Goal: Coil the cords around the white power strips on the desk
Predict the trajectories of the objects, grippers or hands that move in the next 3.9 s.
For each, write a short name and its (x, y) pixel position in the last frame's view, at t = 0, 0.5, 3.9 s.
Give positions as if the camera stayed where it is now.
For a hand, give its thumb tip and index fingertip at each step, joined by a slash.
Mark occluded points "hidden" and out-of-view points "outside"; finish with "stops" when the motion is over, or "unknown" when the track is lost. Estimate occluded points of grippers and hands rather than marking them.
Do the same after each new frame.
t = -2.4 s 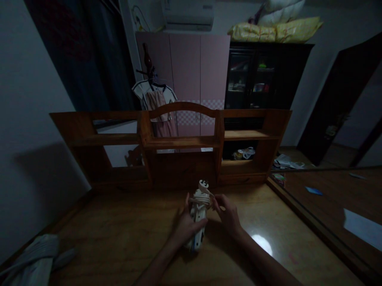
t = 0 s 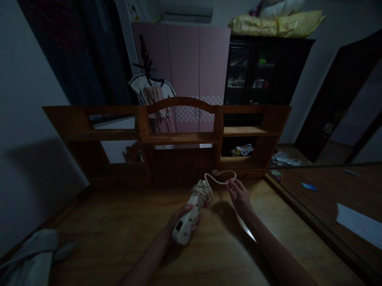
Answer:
white power strip with cord: (190, 213) (187, 207) (184, 206)
left hand: (193, 206)/(203, 205) (188, 198)/(195, 198) (187, 197)/(192, 196)
right hand: (232, 182)/(231, 180) (242, 180)/(244, 177) (251, 182)/(256, 178)

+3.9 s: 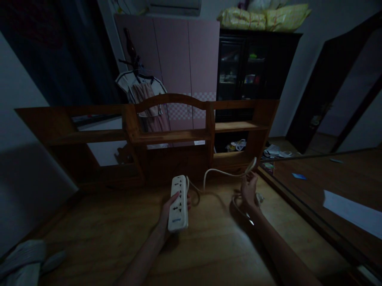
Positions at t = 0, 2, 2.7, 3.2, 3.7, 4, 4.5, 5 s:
white power strip with cord: (178, 203) (180, 205) (192, 230) (202, 224) (193, 207) (194, 200) (201, 237) (201, 237)
left hand: (181, 194)/(186, 193) (182, 196)/(188, 198) (191, 211)/(205, 224) (206, 238)/(208, 207) (194, 219)/(202, 194) (196, 210)/(189, 188) (210, 232)/(213, 216) (206, 217)/(216, 217)
right hand: (243, 175)/(248, 172) (219, 190)/(213, 179) (218, 189)/(210, 182) (223, 186)/(217, 177) (225, 186)/(218, 180) (222, 189)/(218, 182) (221, 189)/(215, 181) (211, 193)/(208, 197)

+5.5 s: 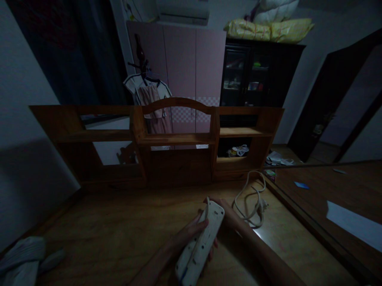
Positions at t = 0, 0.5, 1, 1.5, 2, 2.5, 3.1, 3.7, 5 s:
white power strip with cord: (201, 242) (200, 240) (192, 224) (177, 209) (176, 211) (202, 208) (185, 211) (178, 208) (189, 215)
left hand: (208, 218)/(214, 216) (207, 213)/(212, 209) (196, 202)/(202, 203) (180, 192)/(180, 188) (181, 193)/(172, 184) (207, 216)/(205, 205) (190, 200)/(186, 195) (177, 193)/(178, 195) unknown

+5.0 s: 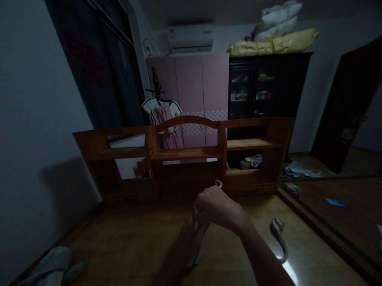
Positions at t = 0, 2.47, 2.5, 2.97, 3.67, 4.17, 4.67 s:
white power strip with cord: (197, 234) (187, 225) (186, 224) (188, 224) (201, 228) (212, 233) (217, 235)
right hand: (199, 214)/(202, 212) (207, 202)/(205, 202) (207, 201)/(205, 201) (197, 203)/(198, 204) (203, 228)/(202, 225) (218, 227)/(217, 218) (216, 213)/(213, 210)

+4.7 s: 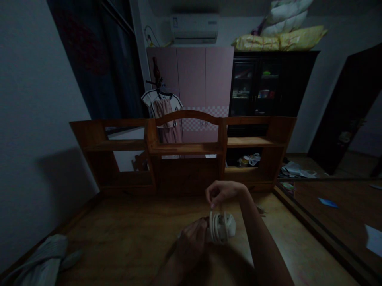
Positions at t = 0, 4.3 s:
white power strip with cord: (214, 229) (190, 220)
left hand: (204, 233)/(208, 225) (196, 210)/(195, 208)

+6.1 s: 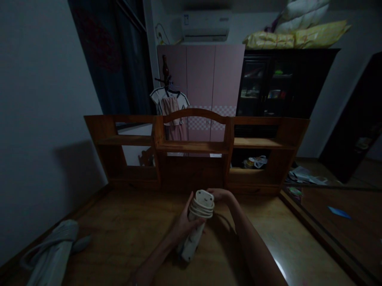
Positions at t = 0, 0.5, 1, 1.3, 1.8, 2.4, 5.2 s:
white power strip with cord: (196, 223) (184, 209) (183, 207) (185, 205) stops
left hand: (203, 217)/(195, 194) (185, 197)/(188, 203) (182, 198)/(185, 200) (190, 206)/(191, 204) (188, 200)/(189, 198) (192, 202)/(180, 190) (190, 205)/(175, 194)

